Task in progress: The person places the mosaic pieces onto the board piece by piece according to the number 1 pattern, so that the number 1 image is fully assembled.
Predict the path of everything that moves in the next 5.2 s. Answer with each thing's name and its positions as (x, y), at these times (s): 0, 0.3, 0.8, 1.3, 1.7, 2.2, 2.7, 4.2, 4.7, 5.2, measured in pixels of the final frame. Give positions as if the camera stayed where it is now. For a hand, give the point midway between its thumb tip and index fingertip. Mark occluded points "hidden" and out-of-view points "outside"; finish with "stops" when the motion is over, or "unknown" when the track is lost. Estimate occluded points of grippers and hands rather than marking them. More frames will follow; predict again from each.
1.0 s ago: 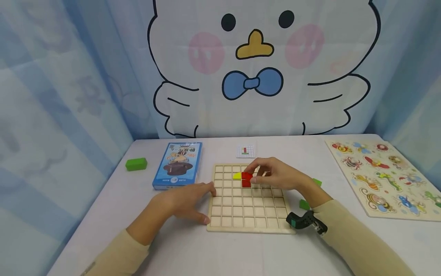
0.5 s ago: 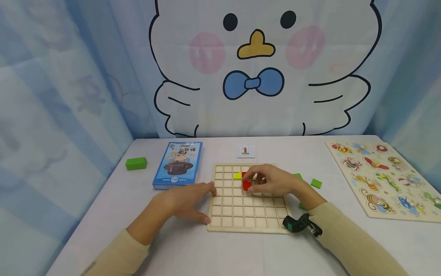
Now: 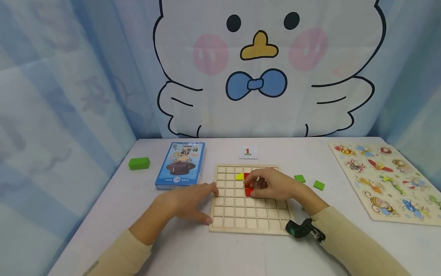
green square mosaic tile: (319, 185) (319, 185) (319, 185) (319, 185) (319, 185) (319, 185) (319, 185) (324, 189) (318, 182) (309, 176)
right hand: (249, 190) (248, 189) (255, 186) (273, 179) (283, 177) (297, 176) (304, 175) (318, 189) (316, 182) (307, 176)

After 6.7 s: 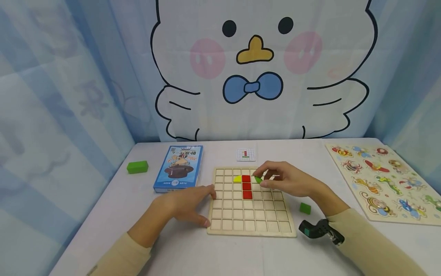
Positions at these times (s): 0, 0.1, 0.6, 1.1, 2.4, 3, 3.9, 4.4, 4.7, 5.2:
green square mosaic tile: (258, 179) (255, 181) (242, 193) (238, 200) stops
right hand: (258, 181) (254, 182) (241, 193) (235, 200) (252, 196) (270, 193) (288, 193) (294, 193) (297, 197) (301, 206)

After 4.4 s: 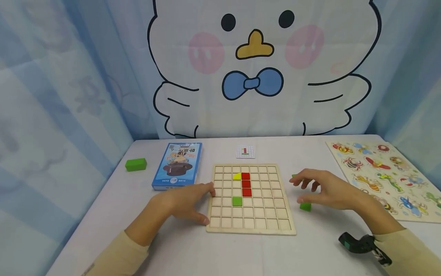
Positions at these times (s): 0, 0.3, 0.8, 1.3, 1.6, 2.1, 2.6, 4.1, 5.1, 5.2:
green square mosaic tile: (305, 206) (305, 206) (305, 206) (307, 207) (308, 207) (309, 206) (302, 199) (268, 184) (252, 190) (251, 191)
right hand: (294, 191) (297, 195) (301, 204) (303, 204) (302, 205) (305, 204) (298, 196) (267, 184) (252, 190) (250, 191)

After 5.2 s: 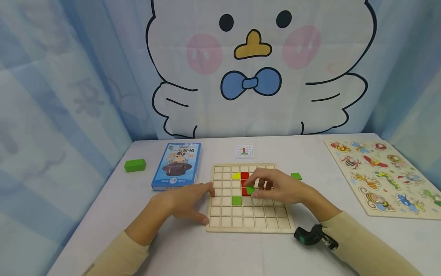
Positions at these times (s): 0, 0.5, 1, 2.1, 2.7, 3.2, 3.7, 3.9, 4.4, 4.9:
green square mosaic tile: (251, 190) (248, 196) (247, 198) stops
right hand: (250, 190) (247, 197) (246, 197) (248, 198) (255, 187) (269, 182) (283, 180) (285, 178) (291, 176) (294, 177)

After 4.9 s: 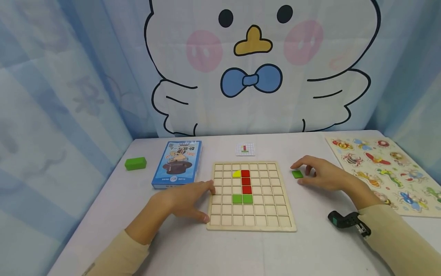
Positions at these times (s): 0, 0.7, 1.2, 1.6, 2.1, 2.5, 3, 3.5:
green square mosaic tile: (298, 174) (299, 177) (292, 173) (286, 171) (276, 175) (270, 179) (263, 186) (258, 191)
right hand: (295, 175) (295, 174) (291, 174) (285, 173) (276, 177) (270, 179) (262, 186) (257, 192)

